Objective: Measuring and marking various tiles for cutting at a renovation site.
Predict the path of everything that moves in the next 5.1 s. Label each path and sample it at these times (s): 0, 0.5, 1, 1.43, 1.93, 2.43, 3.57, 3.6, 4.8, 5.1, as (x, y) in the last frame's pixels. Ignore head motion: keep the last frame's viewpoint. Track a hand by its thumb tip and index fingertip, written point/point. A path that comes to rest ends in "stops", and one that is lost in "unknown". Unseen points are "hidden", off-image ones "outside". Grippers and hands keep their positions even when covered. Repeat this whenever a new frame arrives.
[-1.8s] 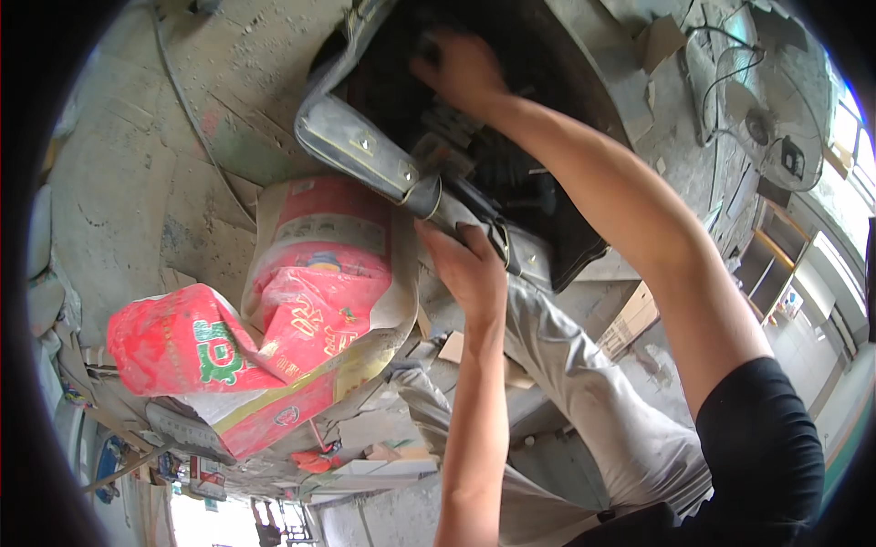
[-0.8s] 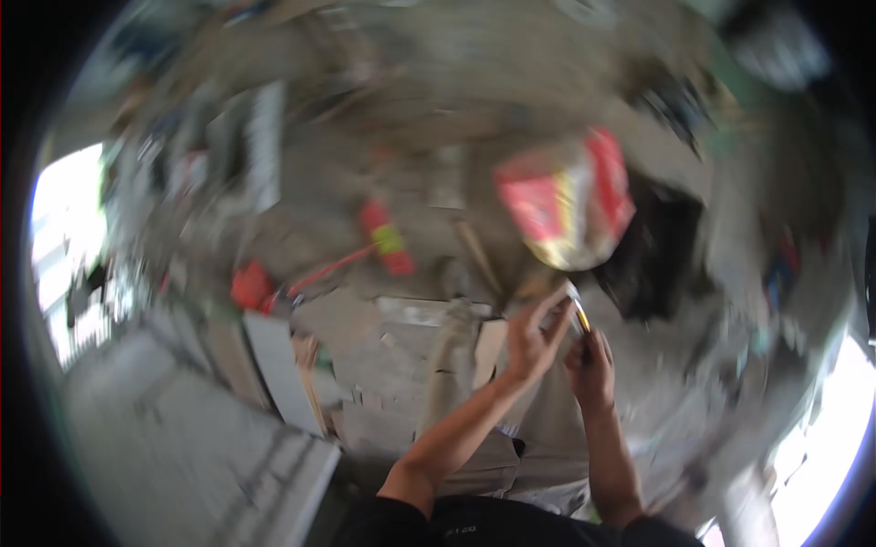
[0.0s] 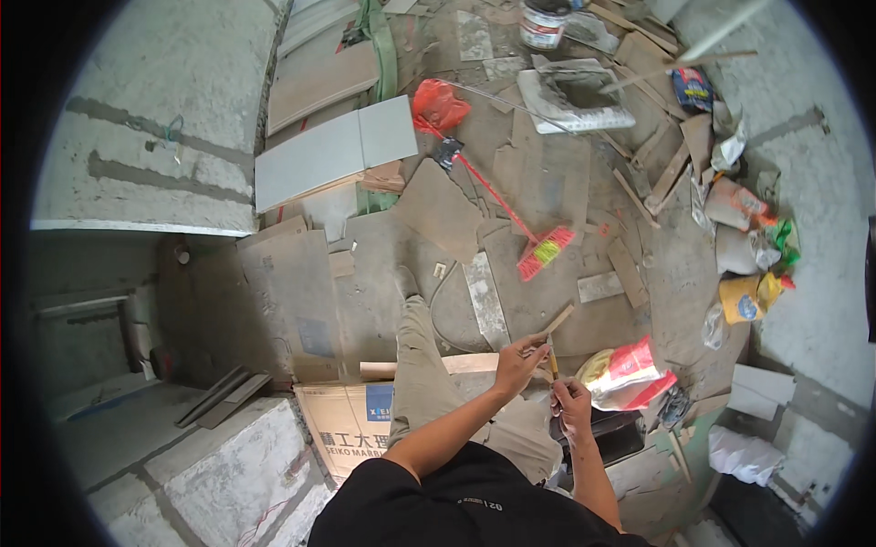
yellow-handled tile scoring cutter: (554, 366) (390, 199) (367, 128) (398, 137) (374, 121) (366, 111) (367, 111) (366, 111) (369, 180) (366, 183)
left hand: (546, 346)/(547, 335) (377, 185)/(386, 180) (361, 128)/(364, 131) (345, 150)/(337, 132) (357, 145)/(350, 122) stops
right hand: (558, 381)/(556, 387) (387, 210)/(393, 216) (364, 119)/(365, 125) (397, 135)/(400, 138) (372, 119)/(376, 121) (363, 106)/(368, 108) (364, 106)/(367, 107) (364, 105)/(367, 107) (369, 174)/(371, 177) (361, 180)/(368, 183)

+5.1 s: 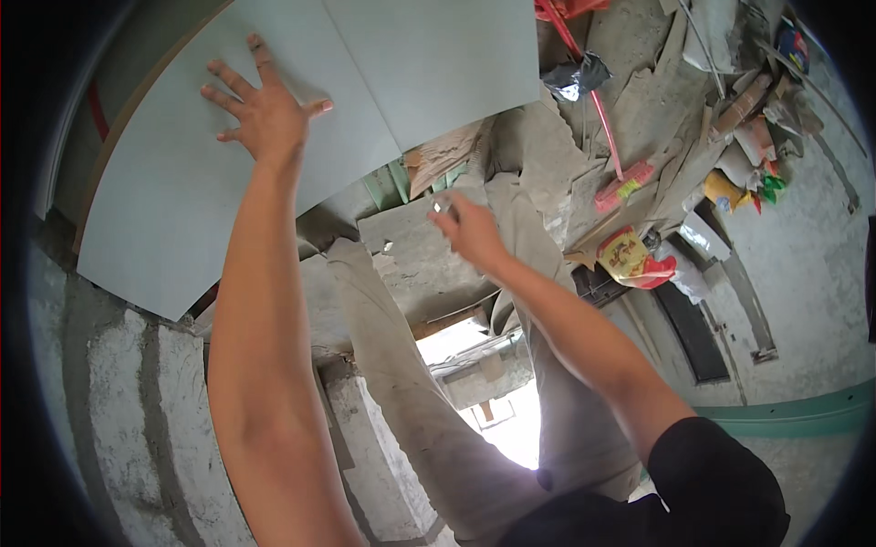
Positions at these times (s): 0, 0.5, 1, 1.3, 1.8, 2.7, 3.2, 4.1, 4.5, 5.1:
yellow-handled tile scoring cutter: (449, 219) (570, 15) (546, 10) (556, 0) (625, 30) hidden hidden outside (450, 150) (432, 144)
large light grey tile: (226, 150) (226, 150) (226, 150) (226, 150) (226, 150) (226, 150) (226, 150) (226, 150) (226, 150) (239, 128)
small light grey tile offcut: (438, 55) (438, 55) outside outside outside hidden hidden hidden hidden hidden
left hand: (330, 103)/(263, 39) (339, 99)/(270, 28) (335, 105)/(263, 35) (337, 97)/(265, 25) (343, 99)/(266, 27) (352, 101)/(270, 28) (356, 94)/(277, 24) unknown
right hand: (437, 218)/(443, 204) outside/(561, 16) outside/(535, 15) outside (618, 4)/(611, 39) unknown

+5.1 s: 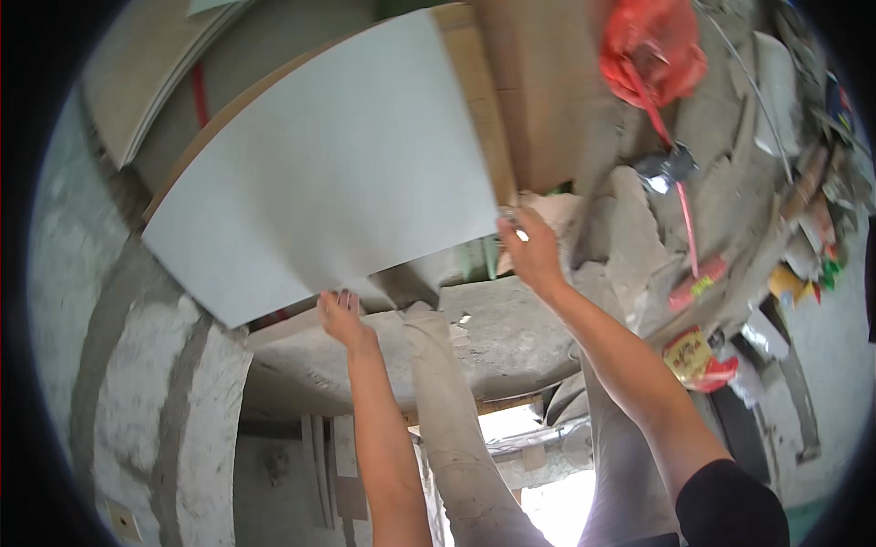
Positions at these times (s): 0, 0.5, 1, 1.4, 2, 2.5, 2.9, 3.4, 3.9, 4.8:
yellow-handled tile scoring cutter: (517, 228) (530, 216) (526, 208) (528, 202) (544, 229) (545, 222) (542, 222) (543, 219) (539, 221) (701, 267)
large light grey tile: (328, 171) (321, 180) (315, 184) (324, 184) (341, 208) (356, 194) (355, 194) (352, 194) (352, 193) (337, 216)
left hand: (327, 291)/(328, 292) (304, 282)/(313, 282) (248, 302)/(263, 294) (253, 303)/(269, 301) (272, 316)/(284, 312) (290, 315)/(304, 305) (349, 287)/(358, 265) (352, 282)/(360, 262) (350, 285)/(358, 263) (381, 296)/(384, 288)
right hand: (502, 222)/(505, 213) (512, 213)/(518, 206) (510, 207)/(524, 208) (510, 204)/(530, 208) (524, 229)/(548, 243) (528, 221)/(551, 231) (520, 222)/(541, 230) (519, 221)/(547, 229) (515, 223)/(538, 227) (688, 257)/(691, 266)

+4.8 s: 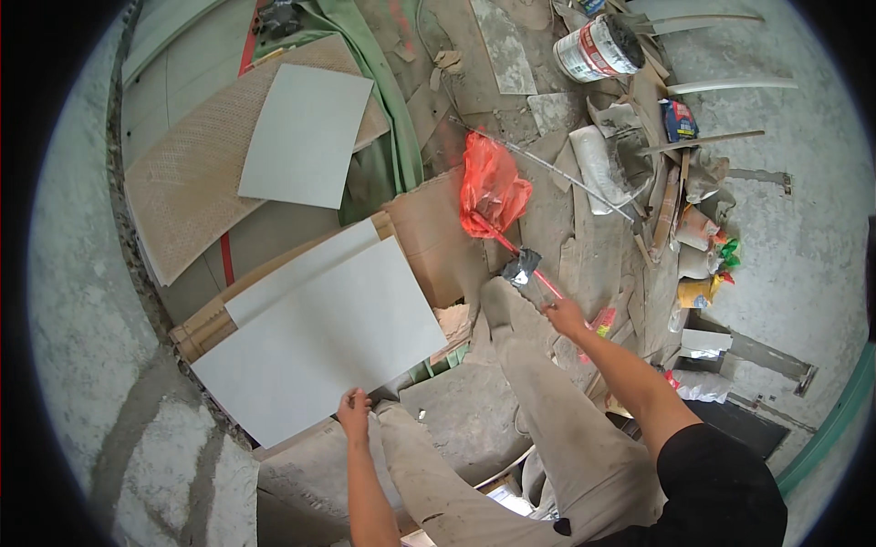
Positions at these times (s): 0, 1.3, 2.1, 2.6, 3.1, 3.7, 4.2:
yellow-handled tile scoring cutter: (550, 309) (386, 225) (339, 246) (339, 247) (338, 255) (381, 228) (398, 216)
left hand: (359, 388)/(358, 387) (352, 310)/(300, 331) (336, 388)/(339, 385) (342, 384)/(339, 377) (342, 391)/(341, 380) (355, 395)/(359, 380) (353, 392)/(356, 387)
right hand: (537, 307)/(546, 312) (384, 234)/(386, 227) (338, 254)/(340, 243) (336, 254)/(343, 245) (341, 262)/(342, 255) (379, 237)/(384, 227) (390, 227)/(398, 216)

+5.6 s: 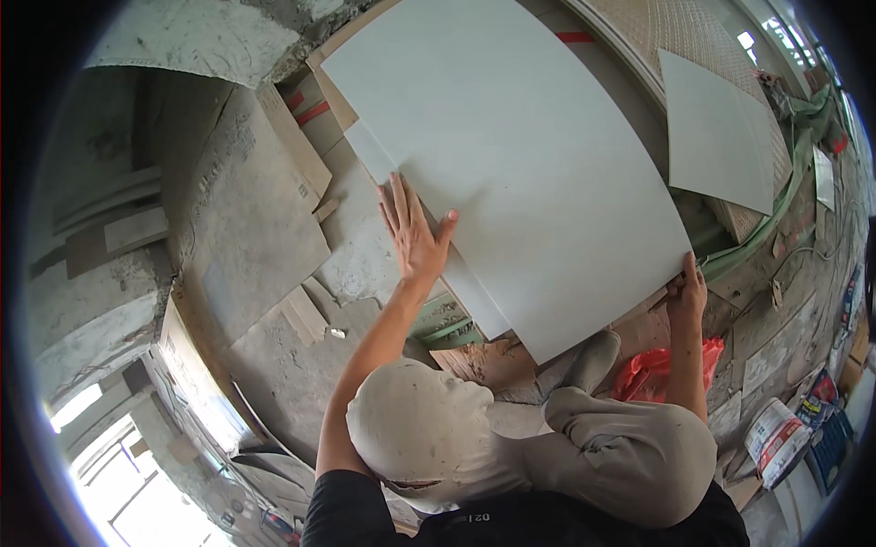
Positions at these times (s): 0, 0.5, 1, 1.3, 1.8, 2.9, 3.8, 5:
yellow-handled tile scoring cutter: (680, 283) (686, 282) (690, 288) (673, 286) (690, 281) (551, 243) (640, 219) (646, 162)
large light grey tile: (520, 164) (520, 164) (536, 161) (534, 156) (534, 156) (534, 156) (529, 156) (505, 152)
long steel ruler: hidden hidden hidden (713, 408) (713, 408) (491, 207) (368, 301) (374, 276)
left hand: (460, 213)/(402, 180) (463, 214)/(411, 176) (467, 208)/(424, 167) (442, 246)/(412, 180) (447, 241)/(419, 180) (431, 147)/(469, 149) (386, 290)/(384, 291) (413, 261)/(412, 261)
right hand: (690, 255)/(685, 264) (699, 251)/(694, 263) (707, 255)/(700, 263) (681, 262)/(666, 271) (689, 270)/(677, 286) (525, 252)/(536, 248) (621, 210)/(640, 225) (628, 154)/(642, 161)

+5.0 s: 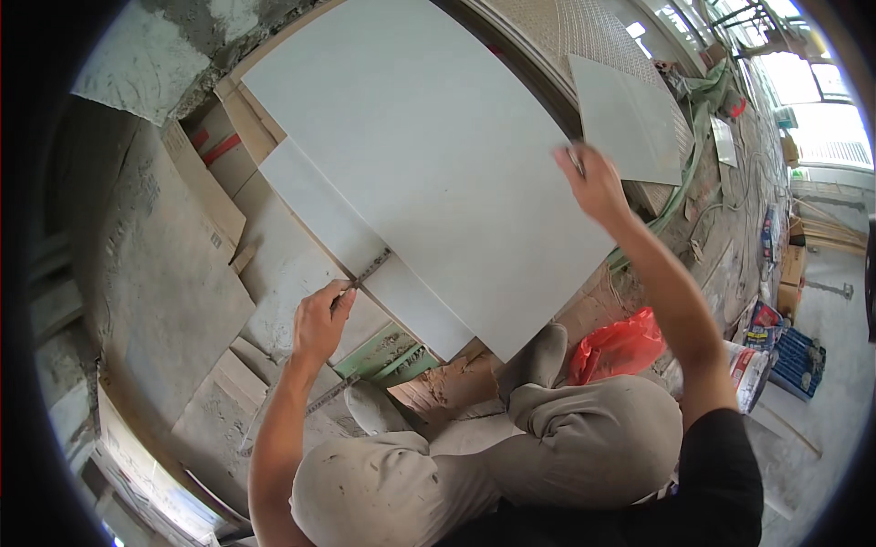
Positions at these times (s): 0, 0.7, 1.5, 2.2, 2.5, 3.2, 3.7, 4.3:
yellow-handled tile scoring cutter: (576, 160) (532, 80) (533, 80) (532, 79) (529, 80) hidden hidden hidden
large light grey tile: (431, 167) (466, 176) (473, 179) (480, 187) (477, 188) (494, 218) (495, 234) (503, 239)
long steel ruler: (318, 315) (317, 317) (322, 328) (327, 328) (326, 330) (390, 387) (393, 380) (382, 366)
left hand: (355, 292)/(352, 292) (362, 284)/(353, 284) (360, 287)/(356, 290) (359, 293)/(356, 282) (357, 293)/(355, 283) (426, 361)/(422, 352) (422, 358)/(418, 346) (425, 348)/(420, 358)
right hand: (559, 155)/(570, 160) (515, 76)/(530, 81) (513, 80)/(531, 86) (513, 80)/(532, 81) (510, 82)/(531, 84) (515, 84)/(528, 86) (514, 94)/(534, 93) (528, 101)/(548, 93)

